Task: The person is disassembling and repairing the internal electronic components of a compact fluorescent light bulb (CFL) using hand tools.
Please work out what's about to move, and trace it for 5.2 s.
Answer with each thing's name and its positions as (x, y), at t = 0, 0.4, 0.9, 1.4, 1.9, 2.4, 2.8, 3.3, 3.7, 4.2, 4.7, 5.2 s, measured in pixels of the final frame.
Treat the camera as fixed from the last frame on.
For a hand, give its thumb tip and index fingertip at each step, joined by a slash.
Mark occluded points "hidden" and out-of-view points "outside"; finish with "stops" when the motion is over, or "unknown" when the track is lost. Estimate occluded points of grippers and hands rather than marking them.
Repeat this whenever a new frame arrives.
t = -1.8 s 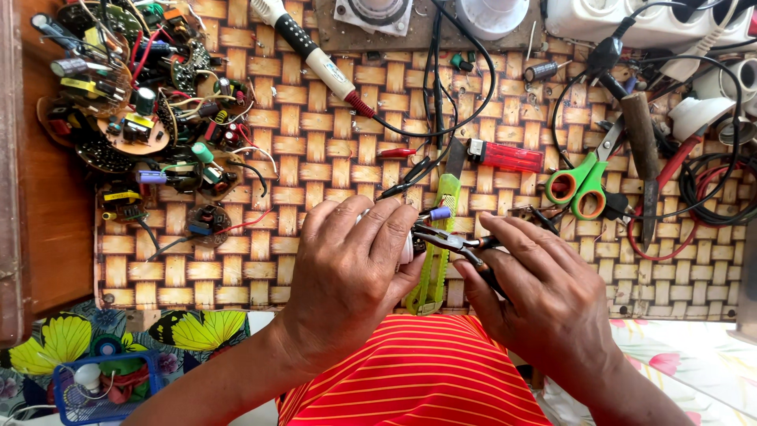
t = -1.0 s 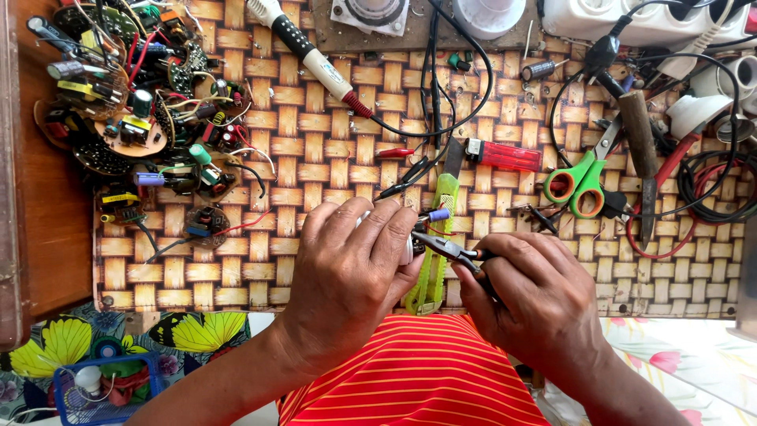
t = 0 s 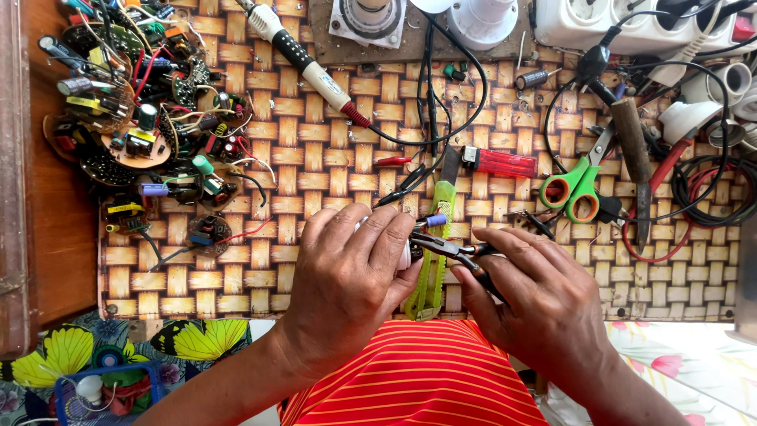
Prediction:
white spiral CFL bulb with exposed circuit board: (405, 250) (405, 250) (403, 251) (405, 253) (405, 253) (412, 236) (421, 237) (426, 247) stops
needle-nose pliers with black handles: (465, 256) (467, 257) (467, 257) (467, 261) (463, 264) (468, 255) (477, 253) (484, 252) stops
left hand: (419, 256)/(410, 213) (423, 256)/(412, 211) (422, 259)/(413, 216) (424, 257)/(417, 223) (433, 259)/(416, 219) (434, 239)/(416, 205) (446, 237)/(424, 206) (454, 246)/(431, 211) (451, 244)/(432, 210) (445, 243)/(426, 209) (444, 240)/(426, 206) (448, 243)/(431, 210)
right hand: (457, 267)/(479, 273) (456, 268)/(478, 273) (461, 272)/(482, 272) (458, 272)/(492, 285) (453, 273)/(486, 286) (454, 264)/(480, 276) (467, 262)/(491, 274) (471, 258)/(502, 268) (481, 264)/(496, 260) (481, 263)/(494, 260) (482, 261)/(496, 257) (476, 261)/(505, 270)

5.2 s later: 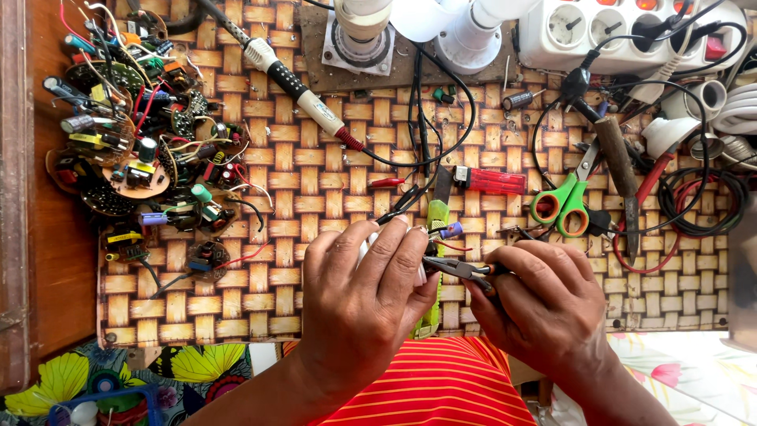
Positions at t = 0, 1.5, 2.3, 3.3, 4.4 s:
white spiral CFL bulb with exposed circuit board: (418, 264) (419, 264) (398, 256) (397, 280) (408, 220)
needle-nose pliers with black handles: (478, 273) (509, 231) (509, 231) (509, 231) (526, 232)
left hand: (438, 264)/(420, 233) (439, 281)/(427, 240) (419, 263)/(422, 236) (424, 285)/(401, 247) (432, 218)/(409, 188)
right hand: (467, 281)/(496, 289) (442, 289)/(440, 274) (436, 258)/(440, 268) (505, 249)/(511, 245) (514, 258)/(532, 253)

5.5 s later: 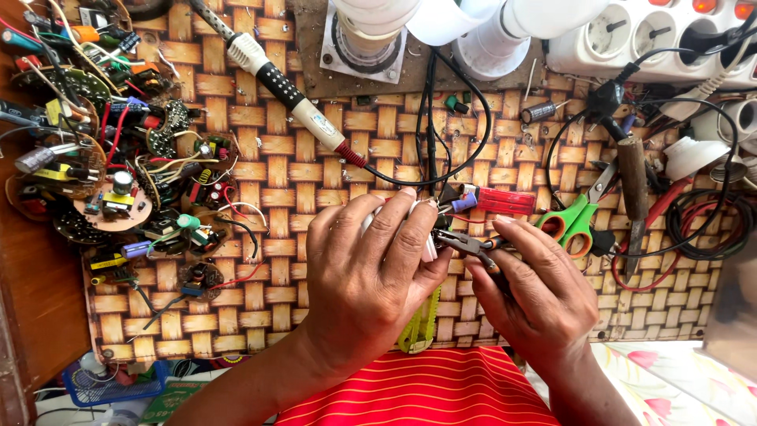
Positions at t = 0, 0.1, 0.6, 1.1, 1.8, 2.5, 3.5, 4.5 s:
white spiral CFL bulb with exposed circuit board: (426, 241) (426, 240) (424, 237) (406, 225) (408, 253) (396, 267) (412, 291) (444, 302)
needle-nose pliers with black handles: (485, 251) (487, 250) (487, 251) (485, 249) (485, 248) (489, 255) (539, 281) (508, 331)
left hand: (451, 239)/(428, 208) (451, 239)/(429, 208) (446, 234)/(427, 204) (437, 240)/(421, 206) (426, 266)/(425, 223) (411, 297)/(421, 242) (433, 318)/(437, 264) (463, 304)/(462, 277)
right hand: (473, 262)/(489, 256) (473, 261)/(489, 256) (472, 260)/(495, 268) (469, 258)/(497, 262) (478, 264)/(505, 268) (481, 257)/(499, 227) (531, 253)/(529, 218) (477, 306)/(476, 297)

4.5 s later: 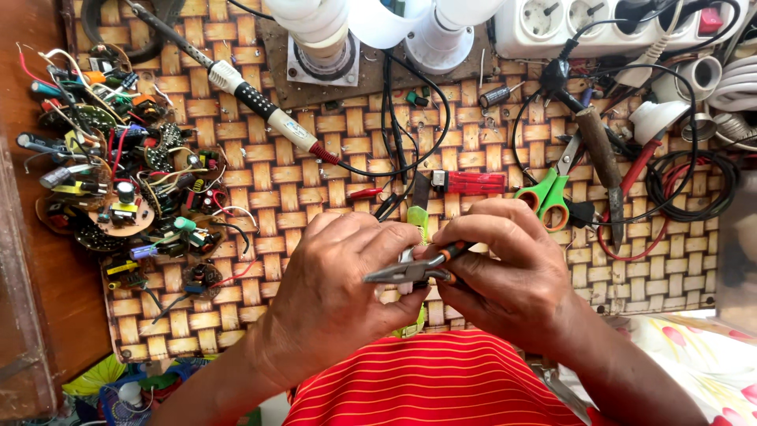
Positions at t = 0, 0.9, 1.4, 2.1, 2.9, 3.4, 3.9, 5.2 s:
white spiral CFL bulb with exposed circuit board: (405, 270) (390, 279) (395, 257) (396, 254) (392, 245) (393, 244) (381, 230) (371, 222)
needle-nose pliers with black handles: (431, 269) (518, 277) (475, 272) (469, 274) (465, 267) (458, 258) (452, 259) (446, 251)
left hand: (424, 271)/(417, 244) (424, 310)/(424, 249) (428, 265)/(399, 224) (425, 260)/(399, 222) (415, 245)/(393, 212) (418, 241)/(394, 210) (395, 234)/(382, 202) (401, 236)/(387, 206)
right hand: (431, 269)/(434, 263) (498, 294)/(514, 291) (459, 285)/(484, 279) (460, 284)/(484, 283) (460, 280)/(474, 280) (449, 269)/(478, 273) (443, 271)/(477, 276) (447, 258)/(477, 305)

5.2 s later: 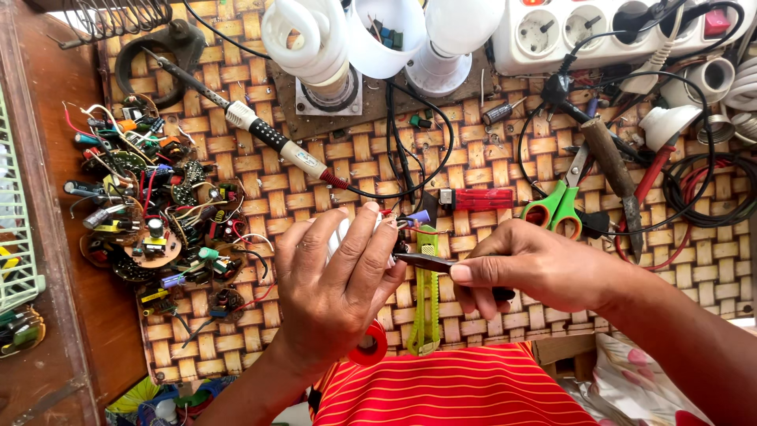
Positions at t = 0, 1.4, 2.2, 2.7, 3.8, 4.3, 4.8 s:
white spiral CFL bulb with exposed circuit board: (376, 244) (381, 255) (382, 249) (365, 296) (382, 303) (386, 299) (388, 298)
needle-nose pliers with black handles: (452, 267) (450, 260) (458, 296) (519, 238) (491, 251) (504, 246) (504, 246)
left hand: (406, 255)/(390, 227) (405, 255)/(384, 227) (409, 264)/(397, 236) (378, 320)/(370, 257) (384, 313)/(386, 259) (399, 305)/(397, 254) (404, 300)/(399, 253)
right hand: (453, 274)/(486, 320) (441, 276)/(474, 272) (471, 295)/(501, 345) (509, 252)/(529, 250) (480, 281)/(488, 267) (448, 332)/(445, 295) (446, 301)/(432, 287)

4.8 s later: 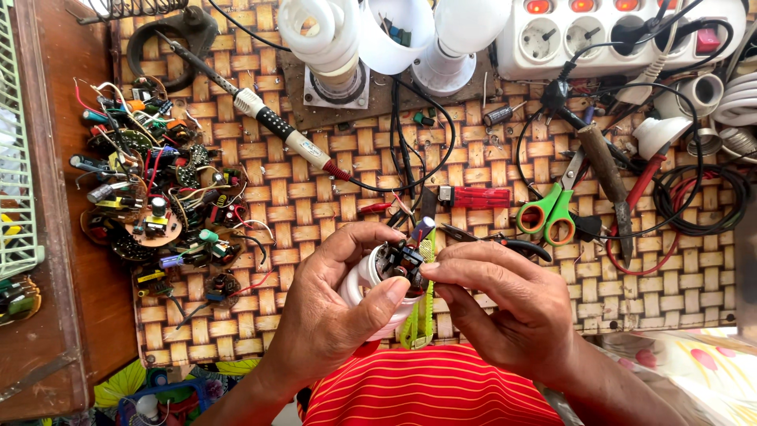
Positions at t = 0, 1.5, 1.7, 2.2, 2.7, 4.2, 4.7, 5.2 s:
white spiral CFL bulb with exposed circuit board: (386, 283) (406, 285) (408, 279) (396, 263) (396, 263) (398, 259) stops
left hand: (401, 285)/(397, 241) (396, 252)/(413, 236) (388, 262)/(420, 232) (428, 281)/(401, 220) (434, 273)/(398, 226) (425, 265)/(396, 237) (430, 267)/(398, 243) (432, 271)/(402, 244)
right hand: (442, 287)/(429, 272) (439, 292)/(446, 270) (443, 284)/(449, 262) (448, 277)/(446, 267) (424, 281)/(432, 265) (430, 264)/(433, 267) (431, 275)/(439, 252) (432, 274)/(443, 260)

